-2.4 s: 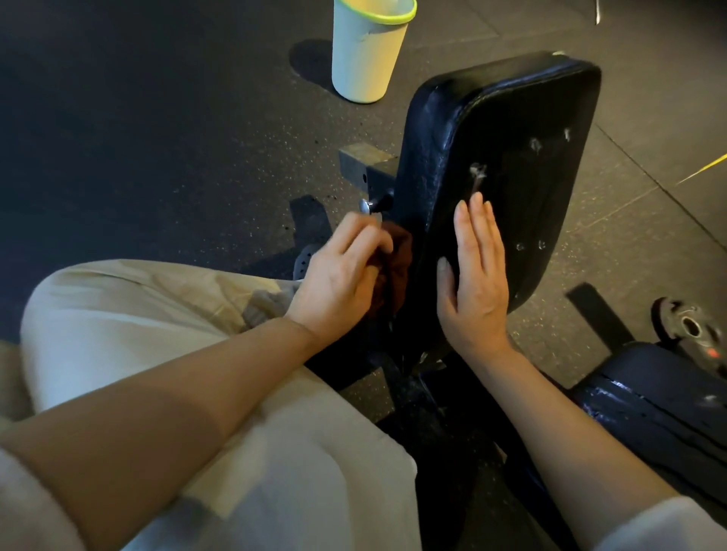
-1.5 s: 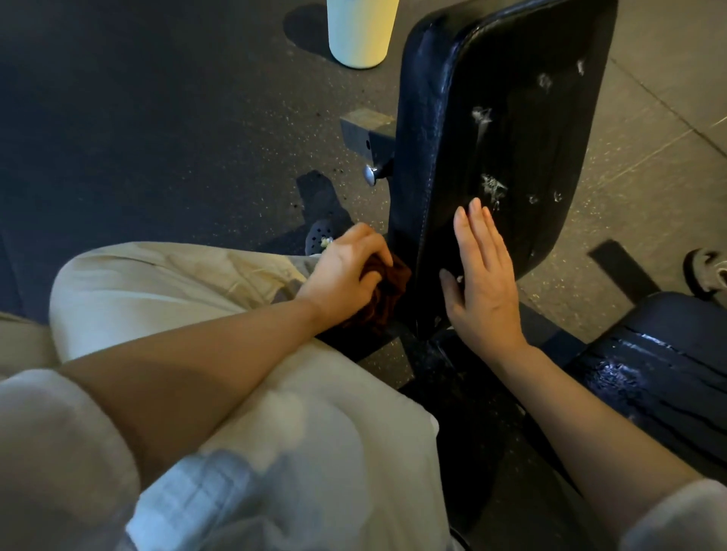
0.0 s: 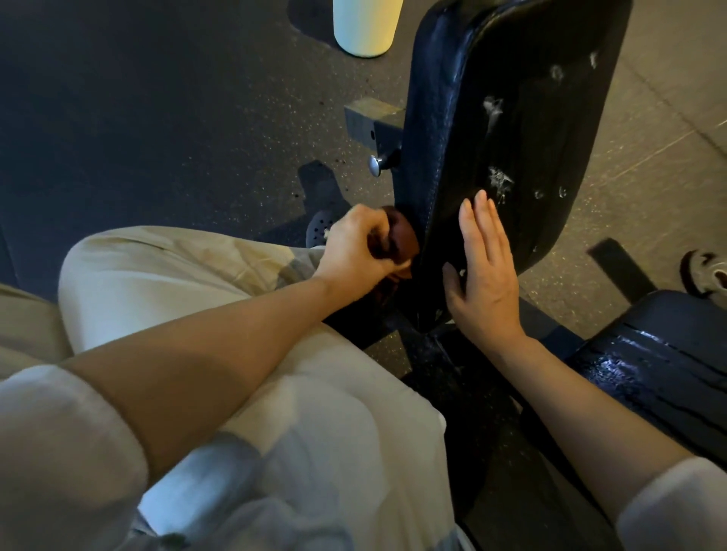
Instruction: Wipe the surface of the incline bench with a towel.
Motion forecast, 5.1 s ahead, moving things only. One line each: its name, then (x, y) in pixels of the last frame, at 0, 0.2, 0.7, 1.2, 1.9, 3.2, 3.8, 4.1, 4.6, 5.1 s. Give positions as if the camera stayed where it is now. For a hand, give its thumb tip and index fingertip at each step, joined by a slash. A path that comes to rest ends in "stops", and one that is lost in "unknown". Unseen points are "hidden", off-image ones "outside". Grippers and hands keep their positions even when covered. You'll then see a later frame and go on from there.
dark red towel: (398, 245) (383, 295) (413, 253) (399, 242) (398, 258) (414, 282) (427, 311) (390, 274) (386, 276) (386, 284)
left hand: (402, 263)/(385, 245) (392, 279)/(383, 266) (402, 227)/(403, 225) (372, 220)/(395, 214) (361, 261)/(390, 235) (368, 260)/(395, 244) (370, 262)/(395, 241) (372, 259)/(397, 243) (372, 256)/(395, 237) (373, 256)/(395, 237)
right hand: (453, 261)/(470, 203) (452, 261)/(474, 203) (410, 252)/(419, 215) (397, 289)/(387, 286) (401, 304)/(393, 305) (403, 332)/(391, 320) (405, 351)/(395, 343) (408, 336)/(393, 317) (402, 321)/(393, 316) (402, 328)/(394, 319)

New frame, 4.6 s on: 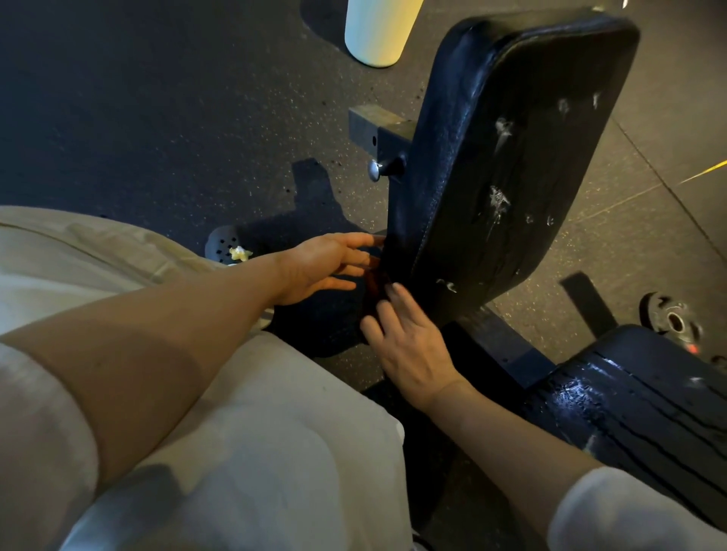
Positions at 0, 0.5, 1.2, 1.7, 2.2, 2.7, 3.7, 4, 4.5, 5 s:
dark red towel: (376, 281) (374, 289) (400, 334) (411, 304) (486, 75) (503, 90) (613, 76) (530, 104) (586, 87) (553, 103)
left hand: (365, 258)/(390, 242) (366, 258)/(390, 242) (368, 259)/(387, 239) (395, 226)/(394, 176) (451, 63)/(473, 23) (472, 53)/(510, 23) (501, 50)/(504, 33) (509, 53)/(517, 26) (507, 76)/(523, 28) (505, 77)/(528, 26)
right hand: (387, 328)/(378, 321) (386, 334)/(378, 324) (391, 377)/(380, 349) (420, 333)/(415, 304) (461, 114)/(478, 63) (494, 113)/(501, 82) (586, 102)/(608, 69) (496, 136)/(529, 94) (537, 117)/(581, 72) (523, 111)/(561, 81)

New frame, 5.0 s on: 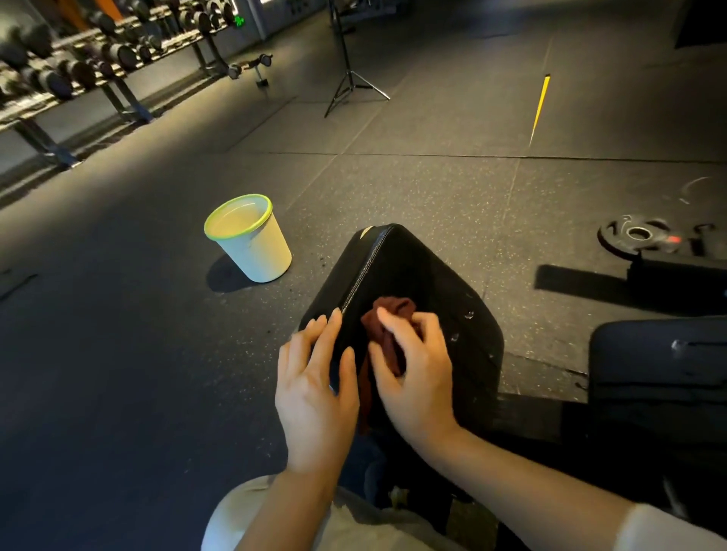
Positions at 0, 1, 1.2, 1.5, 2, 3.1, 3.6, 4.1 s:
dark red towel: (386, 322) (388, 346) (403, 294) (419, 313) (451, 304) (450, 277) (403, 282) (400, 302)
left hand: (346, 349)/(333, 312) (339, 370)/(328, 324) (341, 368)/(328, 324) (341, 368)/(329, 326) (377, 301)/(375, 281) (400, 286)/(409, 257) (392, 322)/(380, 279) (380, 312)/(366, 271)
right hand: (375, 341)/(379, 308) (389, 374)/(381, 338) (394, 315)/(402, 279) (414, 338)/(416, 298) (445, 324)/(447, 291) (446, 296)/(450, 266) (397, 317)/(397, 272) (394, 338)/(393, 297)

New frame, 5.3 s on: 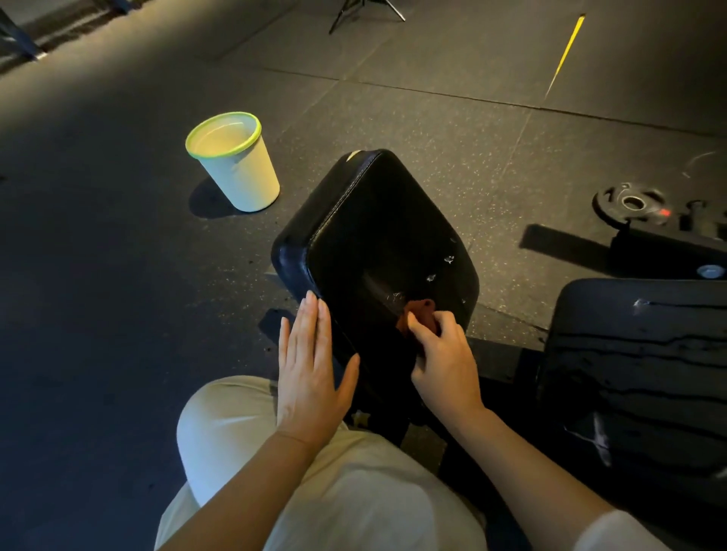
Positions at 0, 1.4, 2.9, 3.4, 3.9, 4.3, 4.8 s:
dark red towel: (417, 316) (413, 288) (371, 247) (371, 277) (394, 286) (417, 279) (420, 254)
left hand: (357, 353)/(323, 296) (357, 351)/(323, 294) (346, 348)/(320, 297) (354, 352)/(333, 307) (374, 358)/(376, 322) (375, 356)/(373, 320) (369, 351)/(388, 321)
right hand: (412, 350)/(414, 306) (407, 323)/(404, 286) (363, 279)/(366, 244) (368, 313)/(362, 284) (393, 327)/(388, 287) (412, 316)/(409, 281) (419, 295)/(412, 260)

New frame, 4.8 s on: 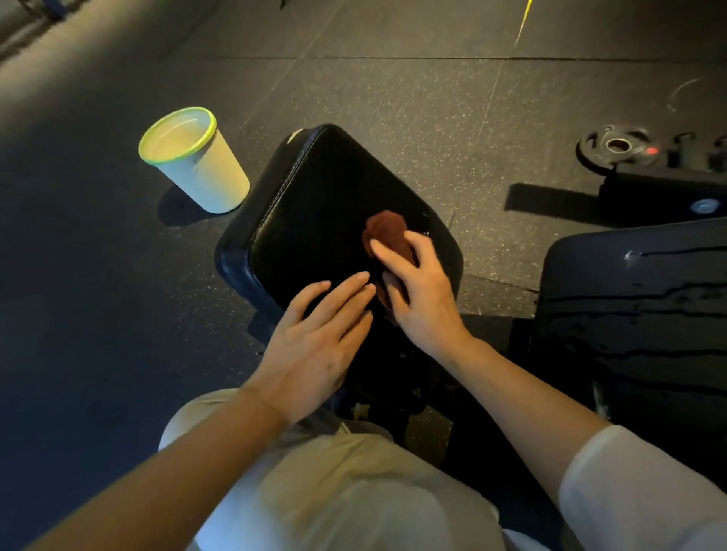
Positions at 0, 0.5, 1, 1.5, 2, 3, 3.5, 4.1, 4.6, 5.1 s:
dark red towel: (386, 236) (395, 238) (427, 246) (431, 230) (448, 231) (404, 223) (424, 220) (387, 203) (418, 217) (441, 233)
left hand: (342, 350)/(359, 314) (335, 247)/(362, 228) (347, 254)/(372, 231) (342, 260)/(371, 233) stops
right hand: (391, 280)/(378, 243) (391, 279)/(382, 243) (431, 282)/(434, 240) (426, 254)/(427, 223) (448, 240)/(450, 219) (397, 240)/(417, 206) (392, 247)/(397, 210) (371, 233)/(369, 204) (409, 240)/(403, 218) (437, 244)/(447, 215)

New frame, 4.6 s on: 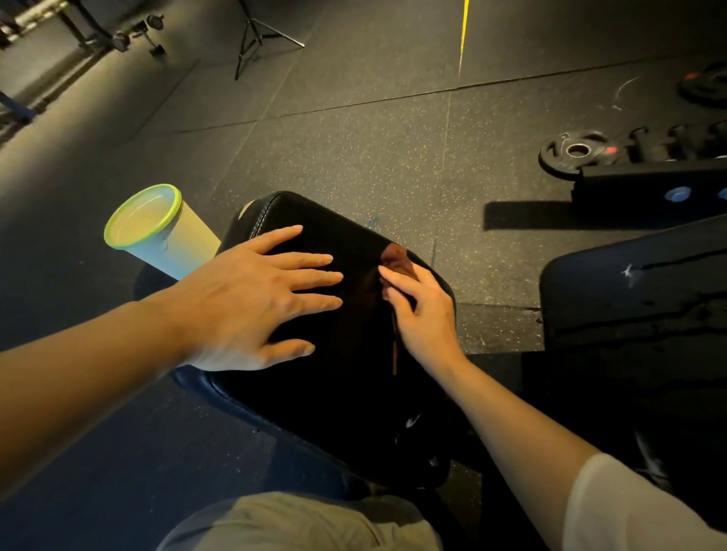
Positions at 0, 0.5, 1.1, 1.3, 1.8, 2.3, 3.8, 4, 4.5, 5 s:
dark red towel: (395, 265) (424, 275) (387, 304) (352, 312) (381, 370) (403, 414) (402, 447) (423, 444) (412, 443) (415, 464)
left hand: (318, 342)/(345, 298) (319, 342)/(344, 298) (318, 334)/(322, 297) (313, 355)/(310, 327) (317, 480)/(310, 421) (315, 508)/(309, 440) (359, 487)/(374, 452) (358, 486)/(373, 450) (359, 491)/(374, 453) (361, 495)/(373, 453)
right hand: (391, 291)/(380, 268) (422, 288)/(426, 255) (380, 325)/(391, 283) (354, 354)/(351, 306) (379, 404)/(385, 357) (413, 461)/(398, 422) (402, 449)/(396, 431) (417, 409)/(415, 392) (412, 421)/(408, 403) (413, 449)/(403, 430)

